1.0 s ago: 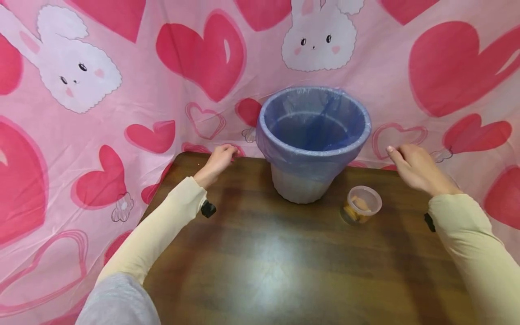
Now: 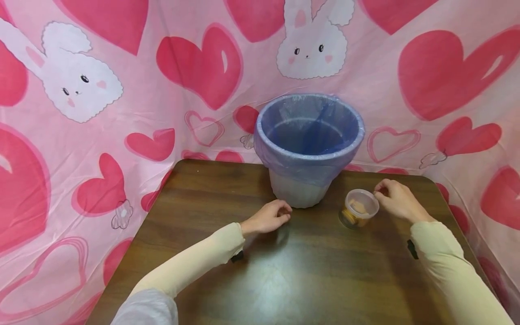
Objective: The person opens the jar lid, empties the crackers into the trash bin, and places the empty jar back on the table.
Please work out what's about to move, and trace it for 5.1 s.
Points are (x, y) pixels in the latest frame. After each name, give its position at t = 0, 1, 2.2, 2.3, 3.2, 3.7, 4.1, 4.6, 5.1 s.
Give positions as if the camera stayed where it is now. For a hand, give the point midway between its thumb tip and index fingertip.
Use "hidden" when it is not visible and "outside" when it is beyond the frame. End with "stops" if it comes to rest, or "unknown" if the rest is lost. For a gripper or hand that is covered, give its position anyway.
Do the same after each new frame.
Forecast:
small clear lidded cracker jar: (358, 209) (358, 209) (357, 209) (358, 209) (358, 209) (358, 209) (357, 211) (354, 216) (351, 220)
left hand: (290, 215) (343, 202) (357, 206) (359, 207) (361, 210) (361, 209) (358, 210) (350, 211) (347, 217)
right hand: (379, 194) (371, 194) (369, 201) (369, 201) (369, 201) (370, 202) (369, 204) (364, 211) (360, 214)

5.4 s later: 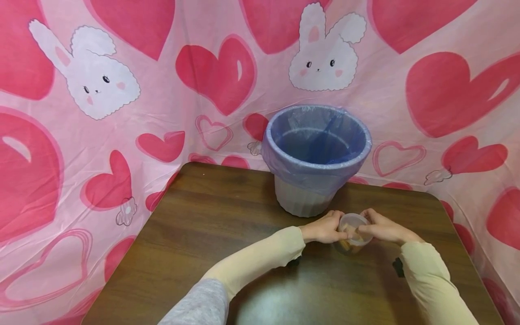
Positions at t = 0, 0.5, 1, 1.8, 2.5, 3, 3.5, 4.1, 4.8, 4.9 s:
small clear lidded cracker jar: (353, 232) (349, 234) (344, 236) (335, 239) (329, 239) (325, 239) (317, 239) (312, 240) (306, 240) (305, 241)
left hand: (349, 228) (347, 232) (343, 232) (333, 234) (328, 233) (323, 234) (315, 234) (310, 236) (305, 238) (304, 239)
right hand: (362, 227) (358, 231) (353, 234) (342, 236) (334, 235) (329, 235) (321, 234) (315, 233) stops

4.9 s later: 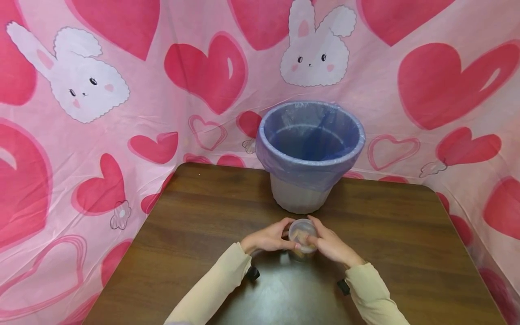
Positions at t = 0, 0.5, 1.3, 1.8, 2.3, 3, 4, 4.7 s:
left hand: (300, 237) (298, 238) (298, 238) (297, 238) (298, 238) (308, 237) stops
right hand: (308, 228) (307, 229) (307, 229) (306, 229) (309, 235) (305, 242) stops

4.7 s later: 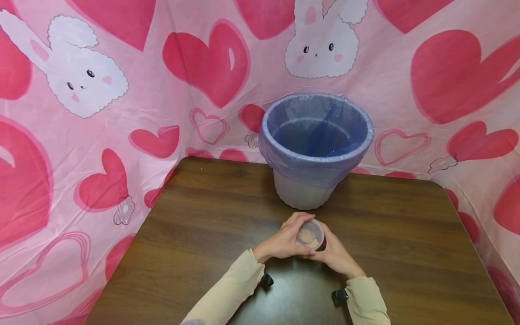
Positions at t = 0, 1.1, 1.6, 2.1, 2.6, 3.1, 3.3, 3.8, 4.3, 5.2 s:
left hand: (316, 236) (316, 236) (316, 236) (316, 236) (307, 225) stops

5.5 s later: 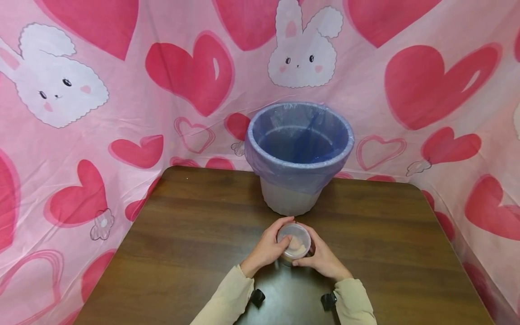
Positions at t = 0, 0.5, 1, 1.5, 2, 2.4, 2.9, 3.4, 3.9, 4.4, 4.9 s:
left hand: (294, 229) (293, 230) (293, 231) (291, 231) (291, 231) (292, 232) (292, 232) (295, 242) stops

